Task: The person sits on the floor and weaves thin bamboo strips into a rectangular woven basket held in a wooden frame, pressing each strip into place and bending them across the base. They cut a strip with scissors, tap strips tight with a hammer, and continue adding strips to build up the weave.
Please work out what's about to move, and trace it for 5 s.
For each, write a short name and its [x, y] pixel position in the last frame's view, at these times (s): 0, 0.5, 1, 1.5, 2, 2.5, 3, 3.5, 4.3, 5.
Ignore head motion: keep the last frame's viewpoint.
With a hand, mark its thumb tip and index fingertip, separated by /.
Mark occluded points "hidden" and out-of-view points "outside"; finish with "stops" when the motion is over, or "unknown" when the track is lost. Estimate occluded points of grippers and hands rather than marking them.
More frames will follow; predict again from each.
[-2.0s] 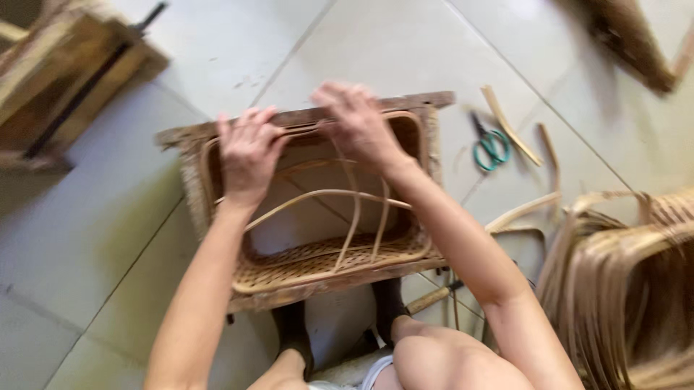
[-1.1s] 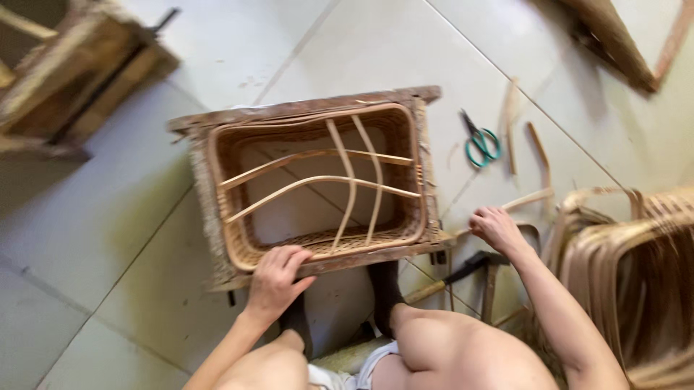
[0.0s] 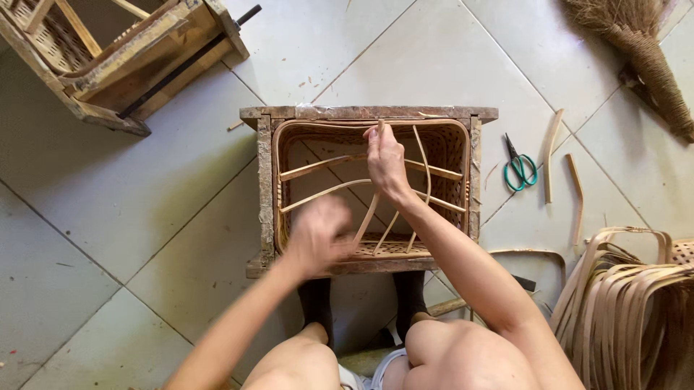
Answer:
woven basket in wooden frame: [370, 190] [364, 194] [362, 194] [361, 194] [331, 196] [337, 198] [368, 194] [383, 193] [378, 192] [373, 190]
thin bamboo strip: [374, 204] [374, 201] [374, 201] [374, 202] [379, 187] stops
thin bamboo strip: [579, 197] [579, 197] [579, 197] [579, 197] [579, 197] [559, 193] [470, 182] [353, 205] [356, 206] [355, 189]
left hand: [357, 237]/[344, 213] [347, 135]/[347, 124] [351, 134]/[350, 125] [349, 130]/[346, 127] [290, 130]/[291, 128] [284, 130]/[284, 127] [323, 129]/[324, 124] [338, 129]/[335, 125] [334, 127]/[329, 125] [284, 195]/[249, 156]
right hand: [373, 128]/[369, 133] [359, 136]/[367, 132] [359, 138]/[367, 135] [359, 150]/[364, 142] [457, 156]/[456, 139] [551, 216]/[557, 218] [513, 118]/[519, 100] [356, 130]/[350, 136] [339, 141]/[344, 143] [473, 189]/[471, 172]

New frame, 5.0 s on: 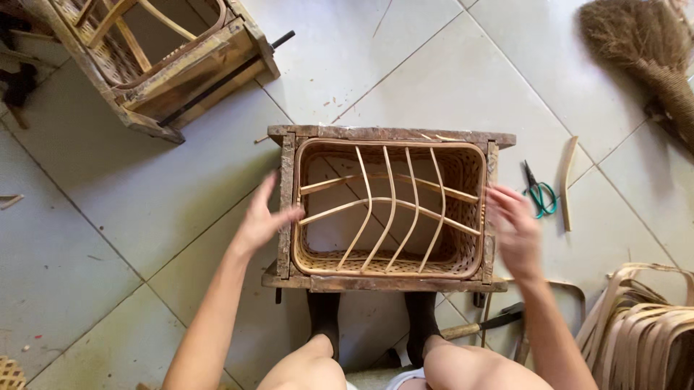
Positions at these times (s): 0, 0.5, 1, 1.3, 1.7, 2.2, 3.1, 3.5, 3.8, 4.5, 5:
woven basket in wooden frame: [388, 208] [348, 203] [321, 191] [361, 198] [391, 202] [400, 200] [395, 202] [387, 199] [377, 204] [369, 204] [370, 203]
hammer with wooden handle: [523, 338] [523, 338] [547, 340] [541, 339] [456, 242] [311, 234] [385, 306] [410, 322] [485, 311] [522, 253] [524, 189]
left hand: [301, 207]/[271, 167] [256, 259]/[248, 219] [234, 235]/[227, 210] [274, 260]/[261, 221] [302, 244]/[282, 210] [305, 238]/[292, 210] [327, 284]/[343, 264] [314, 279]/[347, 262] [308, 282]/[340, 265] [314, 286]/[333, 266] [314, 286]/[333, 264]
right hand: [489, 214]/[488, 197] [465, 290]/[478, 277] [482, 325]/[501, 318] [508, 327]/[524, 326] [455, 251]/[454, 226] [354, 229]/[340, 199] [428, 301]/[408, 271] [440, 320]/[431, 287] [488, 319]/[486, 293] [500, 266]/[513, 245] [496, 203]/[513, 178]

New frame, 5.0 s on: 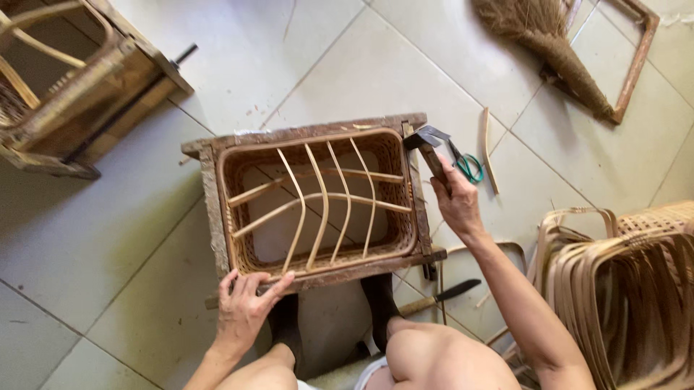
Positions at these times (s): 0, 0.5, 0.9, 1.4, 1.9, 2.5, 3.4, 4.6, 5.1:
woven basket in wooden frame: [317, 204] [318, 205] [320, 204] [324, 206] [334, 202] [340, 197] [340, 197] [319, 201] [344, 200]
hammer with wooden handle: [433, 159] [412, 144] [435, 165] [415, 151] [343, 143] [260, 149] [263, 254] [480, 240] [462, 212]
left hand: [277, 298]/[290, 271] [277, 297]/[291, 270] [280, 296]/[293, 270] [273, 299]/[295, 272] [281, 295]/[303, 268] [284, 292]/[308, 263] [291, 292]/[223, 260] [291, 249]/[294, 233] [263, 207]/[220, 185]
right hand: [433, 180]/[443, 154] [417, 165]/[422, 136] [436, 179]/[442, 153] [417, 166]/[422, 138] [368, 163]/[359, 132] [297, 166]/[284, 133] [309, 252]/[284, 226] [471, 255]/[483, 237] [459, 221]/[469, 204]

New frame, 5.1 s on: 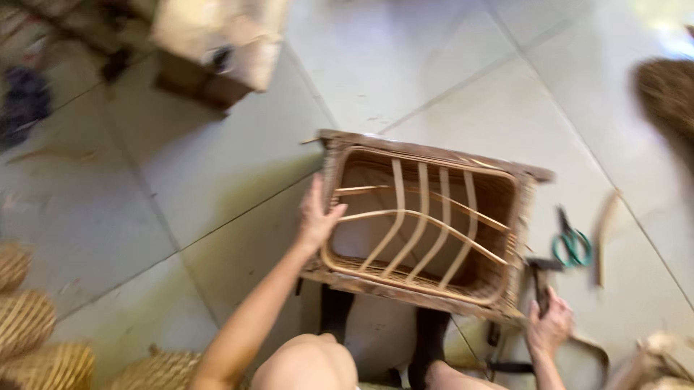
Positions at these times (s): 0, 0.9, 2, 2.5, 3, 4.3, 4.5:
woven basket in wooden frame: [421, 225] [260, 209] [98, 209] [111, 187] stops
woven basket in wooden frame: hidden outside outside outside outside [534, 19] [534, 58]
hammer with wooden handle: [541, 287] [544, 285] [534, 305] [515, 315] [567, 140] [511, 144] [514, 187]
left hand: [344, 203]/[317, 170] [203, 213]/[160, 201] [136, 242]/[85, 224] [283, 252]/[289, 231] [313, 208]/[323, 188] [380, 233]/[406, 215] [423, 191]/[451, 169]
right hand: [531, 295]/[549, 281] [365, 234]/[364, 228] [519, 333]/[540, 323] [495, 344]/[495, 350] [556, 199]/[549, 219] [496, 200]/[500, 207] [495, 249]/[497, 252]

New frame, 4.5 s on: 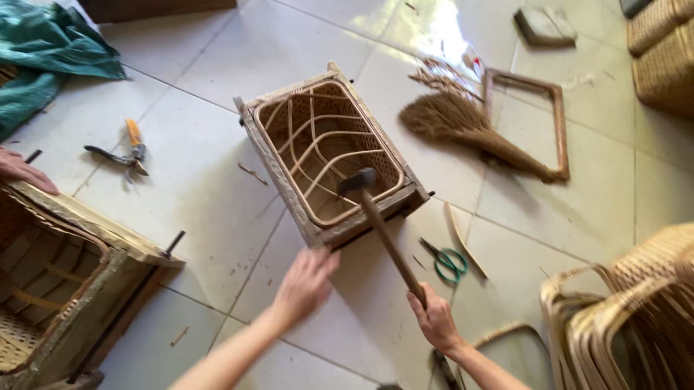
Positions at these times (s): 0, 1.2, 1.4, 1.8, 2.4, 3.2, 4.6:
woven basket in wooden frame: [329, 155] [325, 263] [328, 268] [329, 273] [348, 319] [353, 326] [365, 326]
hammer with wooden handle: [388, 241] [462, 279] stops
bunch of bent bamboo strips: [320, 141] [320, 141] [320, 141] [320, 141] [340, 344] [363, 348] [350, 234]
left hand: [327, 287]/[335, 257] [329, 307]/[334, 283] [335, 304]/[337, 282] [343, 299]/[344, 279] [359, 383]/[355, 365] outside [310, 345]/[282, 333]
right hand: [412, 294]/[416, 293] [482, 332]/[476, 333] [523, 316]/[516, 317] [590, 323]/[581, 322] outside/[353, 374] [301, 384]/[311, 374] [294, 272]/[292, 260]

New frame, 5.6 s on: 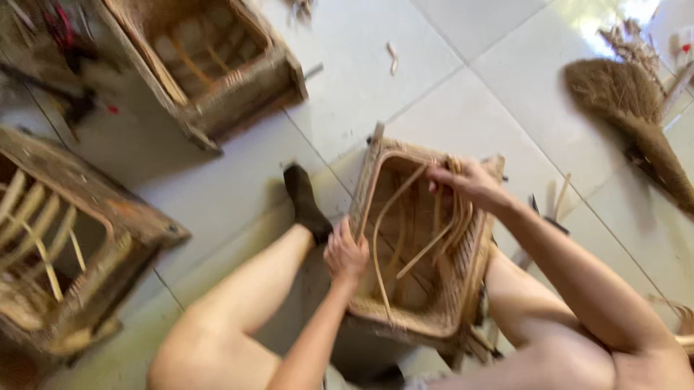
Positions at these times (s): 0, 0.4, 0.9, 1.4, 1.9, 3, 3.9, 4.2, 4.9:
bunch of bent bamboo strips: [453, 211] [422, 209] [428, 218] [426, 209] [414, 210] [200, 168] hidden hidden hidden
left hand: [361, 236]/[344, 216] [364, 223]/[346, 213] [366, 226]/[347, 216] [365, 221]/[346, 203] [427, 223]/[424, 220] [198, 141]/[204, 152] [365, 232]/[349, 197] [365, 232]/[347, 209] [357, 231]/[341, 208]
right hand: [436, 170]/[433, 171] [409, 165]/[410, 178] [409, 176]/[407, 184] [417, 158]/[410, 173] [396, 187]/[387, 153] [348, 234]/[338, 222] [414, 207]/[417, 213] [408, 213]/[404, 216] [396, 205]/[401, 184]

